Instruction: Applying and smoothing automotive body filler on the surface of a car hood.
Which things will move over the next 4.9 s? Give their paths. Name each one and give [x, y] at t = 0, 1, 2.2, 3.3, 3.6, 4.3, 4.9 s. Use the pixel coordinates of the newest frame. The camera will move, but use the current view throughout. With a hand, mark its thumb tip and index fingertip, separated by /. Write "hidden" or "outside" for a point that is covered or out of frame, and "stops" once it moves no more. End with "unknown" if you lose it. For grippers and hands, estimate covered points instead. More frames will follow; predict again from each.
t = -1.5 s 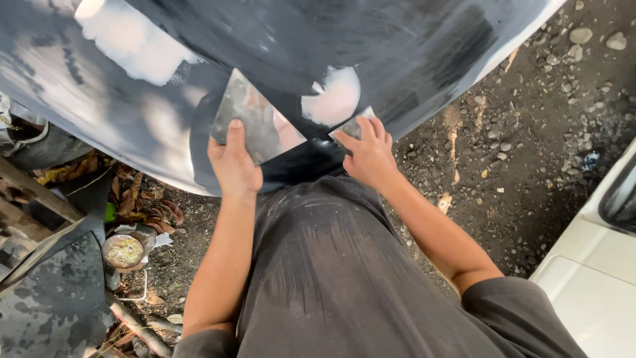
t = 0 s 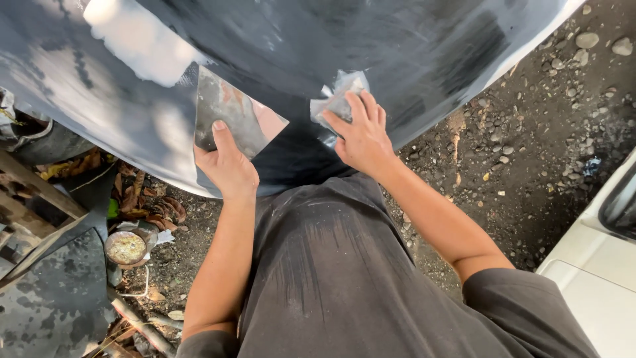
large metal putty scraper: [236, 114] [240, 116] [244, 120] [238, 107] [251, 121] [265, 134] [275, 148]
small metal putty scraper: [343, 100] [347, 93] [347, 77] [320, 126] [316, 137] [307, 163] [314, 131]
left hand: [217, 123]/[218, 113] [224, 124]/[225, 115] [227, 125]/[228, 116] [218, 109]/[223, 100] [234, 123]/[238, 119] [256, 151]/[246, 134] [272, 167]/[260, 156]
right hand: [341, 141]/[325, 115] [365, 125]/[341, 104] [343, 113]/[331, 84] [299, 154]/[315, 116] [315, 156]/[310, 122] [323, 190]/[298, 175] [332, 146]/[308, 126]

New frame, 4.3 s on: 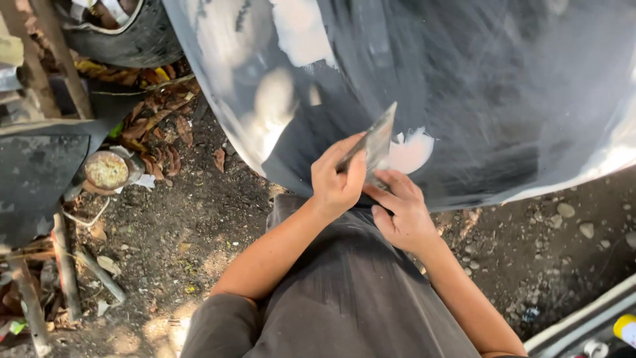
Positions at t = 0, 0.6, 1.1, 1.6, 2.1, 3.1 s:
large metal putty scraper: [374, 142] [359, 157] [298, 190] [165, 290] [144, 197] outside
small metal putty scraper: [379, 182] [401, 160] [324, 227] [262, 265] [253, 220] [207, 29]
left hand: [357, 150]/[359, 134] [348, 169]/[341, 156] [292, 208]/[291, 199] [136, 305]/[147, 281] [114, 208]/[127, 185] outside
right hand: [378, 209]/[367, 187] [407, 179]/[398, 154] [350, 258]/[330, 246] [291, 261]/[268, 261] [287, 223]/[257, 208] [205, 42]/[217, 15]

